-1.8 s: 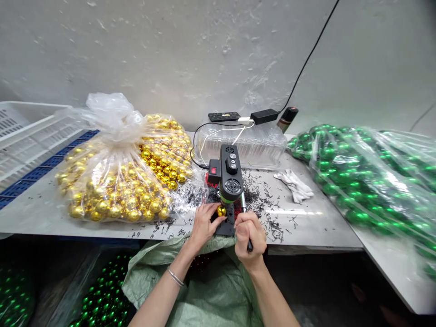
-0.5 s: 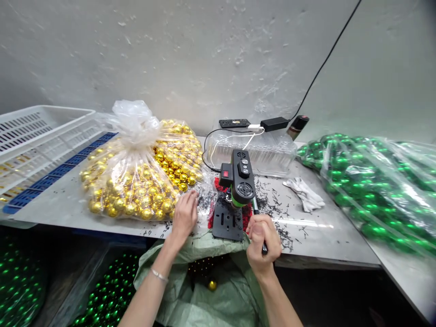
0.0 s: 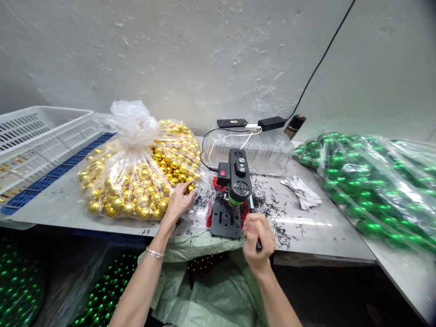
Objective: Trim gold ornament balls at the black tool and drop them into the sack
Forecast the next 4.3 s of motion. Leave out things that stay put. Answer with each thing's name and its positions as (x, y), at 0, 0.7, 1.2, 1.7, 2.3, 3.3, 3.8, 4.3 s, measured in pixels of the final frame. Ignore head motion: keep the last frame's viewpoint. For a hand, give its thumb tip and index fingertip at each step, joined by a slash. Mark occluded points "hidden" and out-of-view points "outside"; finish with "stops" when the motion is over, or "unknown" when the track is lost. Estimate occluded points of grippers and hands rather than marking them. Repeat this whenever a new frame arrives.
gold ornament ball: (191, 188) (225, 214) (228, 213) (228, 214) hidden hidden hidden hidden
gold ornament ball: hidden (190, 183) (190, 183) (190, 183) hidden (216, 210) (226, 211) (228, 213)
left hand: (195, 191)/(194, 183) (227, 217)/(227, 208) (230, 217)/(228, 208) (230, 216)/(228, 208) (201, 198)/(202, 191) (221, 210)/(217, 204) (227, 216)/(226, 206) (229, 218)/(227, 208)

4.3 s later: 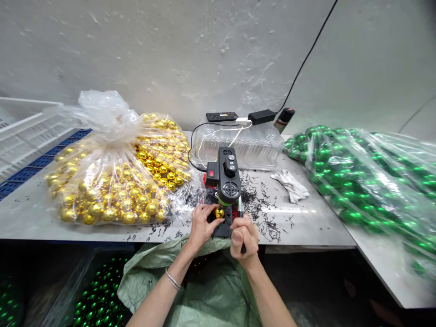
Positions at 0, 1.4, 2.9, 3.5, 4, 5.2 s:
black trimming press lever: (243, 246) (252, 244) (242, 244) (252, 245) (250, 244) (242, 247)
gold ornament ball: (172, 185) (170, 181) (220, 212) (213, 253) hidden hidden
gold ornament ball: hidden (181, 185) (181, 185) (181, 185) (189, 189) (220, 213)
left hand: (220, 217)/(219, 206) (181, 189)/(183, 183) (220, 216)/(220, 207) (211, 233)/(212, 219) (195, 191)/(194, 184) (222, 216)/(219, 206)
right hand: (237, 231)/(232, 239) (244, 222)/(239, 237) (237, 232)/(231, 239) (244, 221)/(239, 236) (242, 223)/(237, 237) (239, 233)/(231, 239)

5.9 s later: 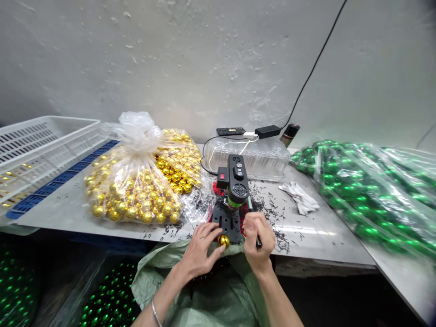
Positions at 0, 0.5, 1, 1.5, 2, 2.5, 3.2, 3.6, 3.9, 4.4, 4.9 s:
black trimming press lever: (258, 241) (254, 244) (260, 241) (257, 244) (249, 247) (255, 244) stops
gold ornament ball: hidden hidden (216, 209) (227, 217) (228, 218) (227, 219) hidden hidden hidden hidden hidden
gold ornament ball: hidden hidden (197, 186) (197, 186) (197, 186) (197, 186) (198, 187) (211, 207) (223, 216) (224, 215) (228, 216)
left hand: (219, 240)/(222, 225) (195, 192)/(194, 187) (220, 210)/(219, 206) (228, 222)/(228, 213) (229, 222)/(227, 214) (228, 225)/(229, 215) (200, 191)/(201, 186) (214, 208)/(215, 208) (225, 221)/(225, 214) (225, 220)/(225, 212) (229, 223)/(228, 214)
right hand: (250, 221)/(244, 232) (247, 225)/(242, 236) (251, 221)/(246, 234) (248, 224)/(244, 236) (246, 235)/(239, 241) (249, 226)/(244, 237) (248, 225)/(242, 237) (248, 224)/(243, 237) (247, 225)/(243, 237) (247, 226)/(243, 237) (247, 228)/(241, 236)

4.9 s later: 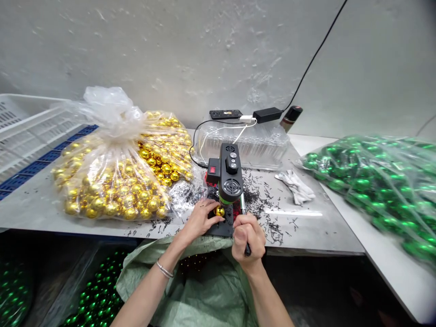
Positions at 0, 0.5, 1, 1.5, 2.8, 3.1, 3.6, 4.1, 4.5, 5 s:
black trimming press lever: (247, 248) (242, 247) (238, 244) (254, 242) (248, 245) (248, 247) (246, 248) (241, 246) (241, 247) (251, 243)
gold ornament ball: (220, 211) (220, 210) (220, 210) (208, 267) hidden hidden hidden hidden hidden hidden
gold ornament ball: hidden hidden hidden hidden (215, 213) (218, 213) (220, 211) (219, 210) (217, 213) (203, 286)
left hand: (222, 216)/(221, 207) (223, 216)/(221, 207) (223, 215)/(222, 206) (213, 238)/(211, 217) (218, 216)/(217, 204) (219, 215)/(219, 206) (222, 215)/(221, 206) (223, 216)/(221, 205) (223, 215)/(221, 204) (200, 211)/(200, 198)
right hand: (240, 229)/(233, 237) (237, 234)/(230, 239) (234, 231)/(228, 239) (246, 217)/(238, 231) (240, 225)/(233, 237) (240, 224)/(234, 240) (238, 228)/(233, 239) (239, 235)/(231, 239) (238, 230)/(231, 239) (243, 220)/(236, 236)

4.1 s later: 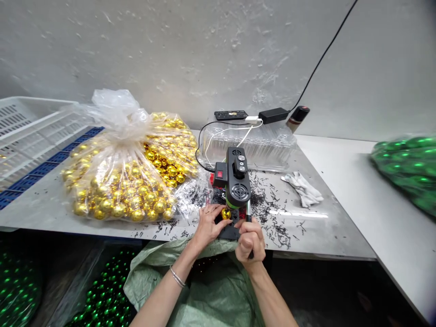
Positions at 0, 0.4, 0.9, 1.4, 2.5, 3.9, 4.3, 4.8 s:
black trimming press lever: (250, 251) (250, 252) (262, 249) (259, 250) (258, 252) (252, 251) (249, 250) (261, 251)
gold ornament ball: (226, 213) (225, 216) (213, 292) hidden hidden hidden hidden hidden
gold ornament ball: hidden hidden hidden (188, 179) (218, 209) (227, 213) (227, 212) (220, 248)
left hand: (229, 219)/(227, 208) (229, 217)/(227, 206) (206, 213)/(206, 201) (188, 183)/(190, 179) (221, 212)/(221, 204) (231, 219)/(228, 209) (231, 218)/(228, 207) (217, 232)/(213, 211)
right hand: (247, 239)/(239, 243) (247, 235)/(240, 244) (253, 225)/(246, 241) (250, 227)/(244, 242) (250, 229)/(243, 242) (247, 240)/(239, 244) (244, 237)/(238, 243) (253, 227)/(246, 243)

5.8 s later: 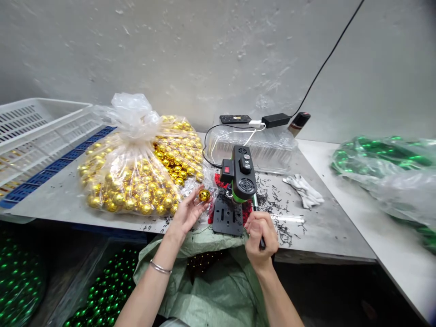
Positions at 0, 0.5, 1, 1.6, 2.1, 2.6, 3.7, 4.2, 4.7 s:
gold ornament ball: (204, 195) (223, 207) (226, 210) (229, 210) (230, 211) (230, 211) hidden hidden hidden
gold ornament ball: hidden hidden hidden hidden hidden hidden (202, 175) (222, 205) (230, 211)
left hand: (199, 191)/(203, 187) (227, 211)/(225, 201) (229, 214)/(229, 204) (230, 214)/(230, 203) (234, 216)/(231, 206) (233, 216)/(231, 207) (205, 176)/(203, 178) (225, 207)/(225, 201) (233, 214)/(231, 206)
right hand: (254, 222)/(249, 235) (254, 222)/(247, 234) (253, 223)/(246, 234) (252, 225)/(247, 236) (251, 228)/(244, 236) (252, 233)/(243, 237) (256, 219)/(249, 232) (255, 221)/(248, 232) (254, 223)/(247, 234)

